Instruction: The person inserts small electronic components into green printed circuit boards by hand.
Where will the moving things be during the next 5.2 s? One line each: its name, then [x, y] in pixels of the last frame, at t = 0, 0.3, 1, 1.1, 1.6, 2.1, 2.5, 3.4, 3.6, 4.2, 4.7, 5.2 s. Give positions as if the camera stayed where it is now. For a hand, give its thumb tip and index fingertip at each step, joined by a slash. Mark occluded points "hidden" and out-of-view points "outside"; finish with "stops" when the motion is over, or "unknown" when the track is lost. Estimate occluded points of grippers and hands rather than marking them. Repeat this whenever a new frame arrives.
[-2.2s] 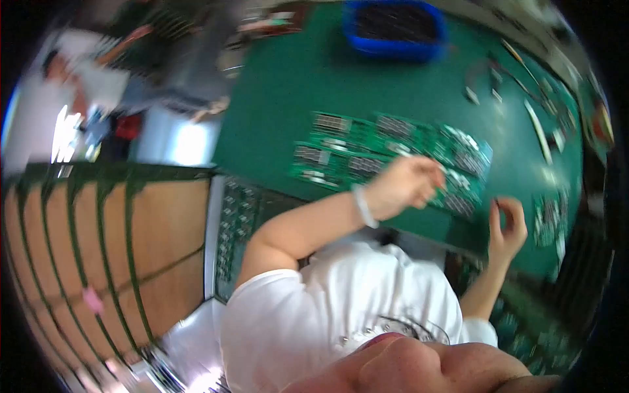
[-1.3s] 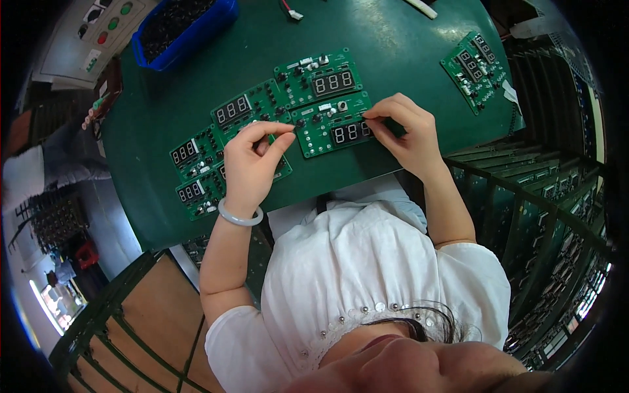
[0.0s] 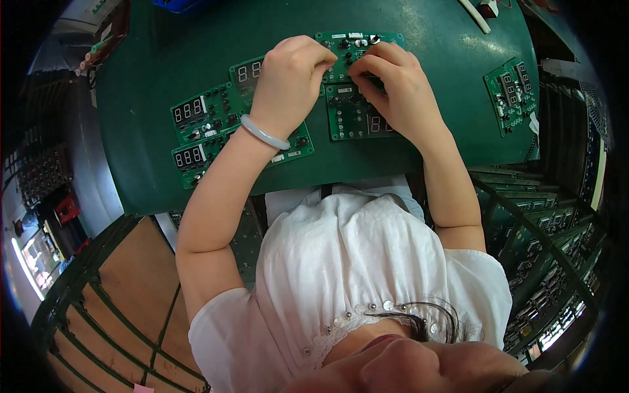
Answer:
small black button cap: hidden hidden [261, 42] [257, 46] [245, 54] [310, 60] hidden hidden hidden hidden hidden hidden
left hand: [327, 62]/[330, 59] [321, 62]/[326, 52] [255, 37]/[274, 40] [249, 39]/[267, 40] [235, 51]/[251, 44] [306, 68]/[303, 58] [324, 72]/[326, 61] [321, 72]/[325, 67] [323, 74]/[324, 70] [320, 70]/[320, 65] [280, 52]/[303, 37] [313, 42]/[341, 40]
right hand: [360, 79]/[358, 74] [359, 79]/[356, 74] [337, 71]/[333, 61] [339, 55]/[335, 47] [303, 45]/[299, 44] [341, 60]/[338, 52] [336, 58]/[342, 52] [384, 55]/[389, 44] [385, 53]/[389, 43] [388, 54]/[390, 43] [370, 56]/[372, 45] [346, 59]/[343, 46]

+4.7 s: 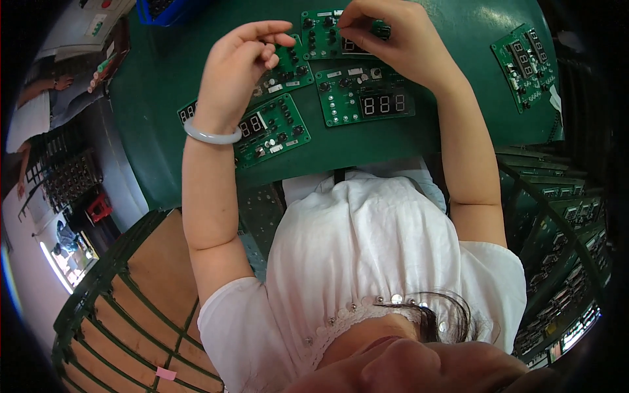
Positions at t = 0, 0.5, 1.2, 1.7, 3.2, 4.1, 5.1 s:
left hand: [265, 46]/[287, 28] [292, 32]/[322, 24] [269, 30]/[294, 47] [295, 43]/[298, 54] [315, 42]/[312, 28] [307, 96]/[304, 86] [331, 99]/[336, 90]
right hand: [353, 35]/[353, 24] [325, 43]/[315, 30] [330, 52]/[328, 43] [335, 54]/[333, 46] [372, 22]/[378, 17] [370, 91]/[369, 86] [368, 98]/[363, 91]

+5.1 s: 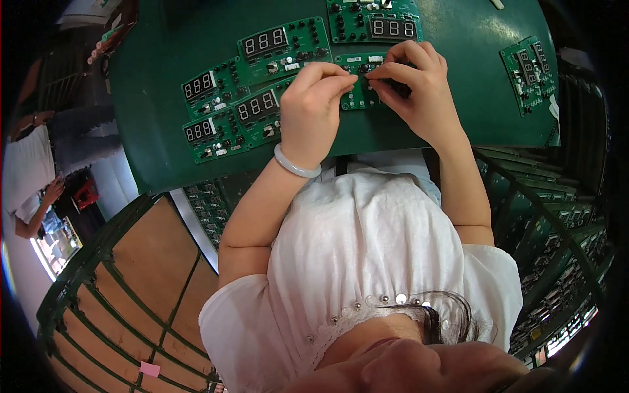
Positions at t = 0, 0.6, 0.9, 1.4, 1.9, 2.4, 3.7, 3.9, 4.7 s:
left hand: [346, 85]/[352, 76] [350, 92]/[351, 85] [348, 87]/[348, 80] [353, 98]/[356, 88] [344, 100]/[353, 87] [350, 103]/[356, 85] [344, 56]/[341, 21] [343, 56]/[340, 20] [347, 68]/[345, 33]
right hand: [382, 88]/[378, 80] [389, 92]/[384, 82] [389, 79]/[383, 65] [321, 56]/[322, 50] [389, 87]/[389, 81] [383, 92]/[386, 88] [357, 54]/[365, 15] [362, 56]/[372, 17] [356, 80]/[359, 40]

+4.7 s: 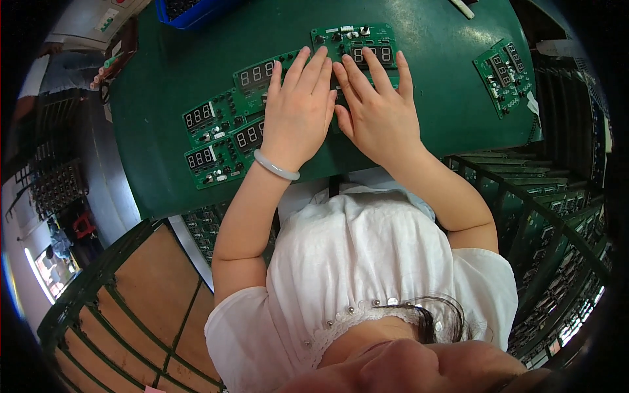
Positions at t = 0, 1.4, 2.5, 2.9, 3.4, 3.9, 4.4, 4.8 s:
handful of small black button caps: hidden hidden hidden hidden hidden hidden outside [218, 19]
left hand: [333, 95]/[329, 62] [346, 102]/[345, 70] [343, 144]/[344, 112] [340, 148]/[348, 114] [341, 170]/[347, 157] [339, 171]/[347, 159] [334, 167]/[340, 158] [242, 101]/[267, 83]
right hand: [342, 105]/[342, 68] [384, 77]/[377, 43] [361, 141]/[362, 109] [365, 129]/[364, 104] outside outside outside [196, 25]/[221, 28]

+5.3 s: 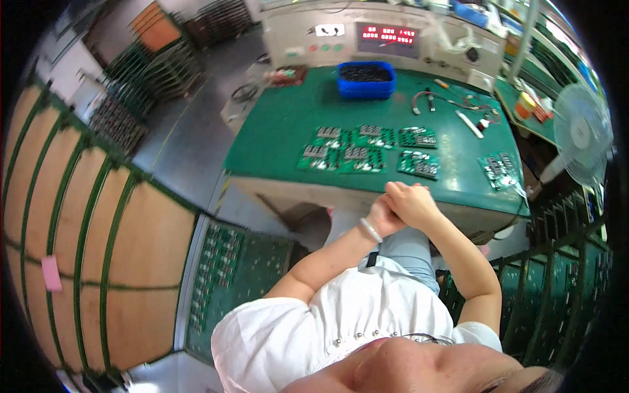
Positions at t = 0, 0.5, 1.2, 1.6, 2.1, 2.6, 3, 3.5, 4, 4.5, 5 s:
handful of small black button caps: [380, 148] [390, 210] [369, 190] [376, 180] [379, 175] [386, 178] hidden hidden hidden hidden hidden
left hand: [398, 188]/[418, 184] [393, 195]/[398, 198] [372, 174]/[374, 184] [378, 165]/[386, 170] [386, 159]/[396, 166] [390, 162]/[401, 164] [394, 168]/[401, 167] [400, 172]/[406, 159] [383, 166]/[393, 167] [393, 178]/[397, 173] [400, 178]/[404, 168]
right hand: [387, 199]/[395, 195] [400, 211]/[397, 204] [423, 179]/[421, 174] [413, 180]/[413, 173] [413, 185]/[413, 177] [405, 172]/[405, 164] [400, 175]/[403, 171] [401, 176]/[402, 173] [413, 170]/[413, 165] stops

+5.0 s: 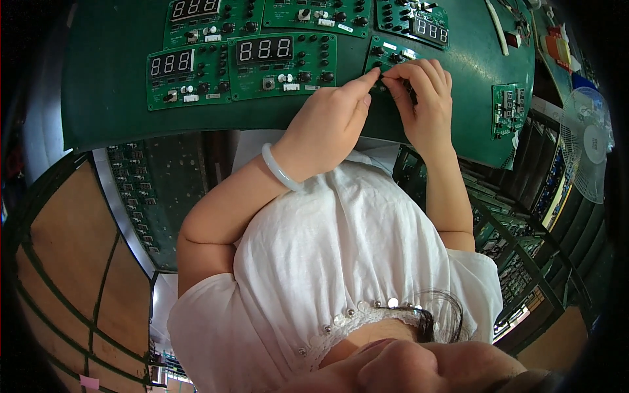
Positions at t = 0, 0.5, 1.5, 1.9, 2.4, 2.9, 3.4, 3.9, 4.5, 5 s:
handful of small black button caps: hidden [344, 106] [364, 122] hidden hidden hidden hidden hidden hidden hidden
left hand: [368, 101]/[378, 72] [351, 71]/[363, 75] [388, 154]/[389, 72] [379, 146]/[385, 75] [373, 114]/[370, 92] [361, 89]/[360, 78] [363, 90]/[353, 87] [354, 87]/[343, 87] [354, 91]/[345, 89] [345, 94]/[347, 95]
right hand: [389, 82]/[392, 76] [383, 92]/[382, 84] [374, 138]/[384, 120] [375, 136]/[381, 120] [393, 109]/[399, 103] [385, 99]/[391, 91] [377, 97]/[385, 91] [369, 95]/[379, 92] [369, 94]/[379, 93] [366, 102]/[375, 93]

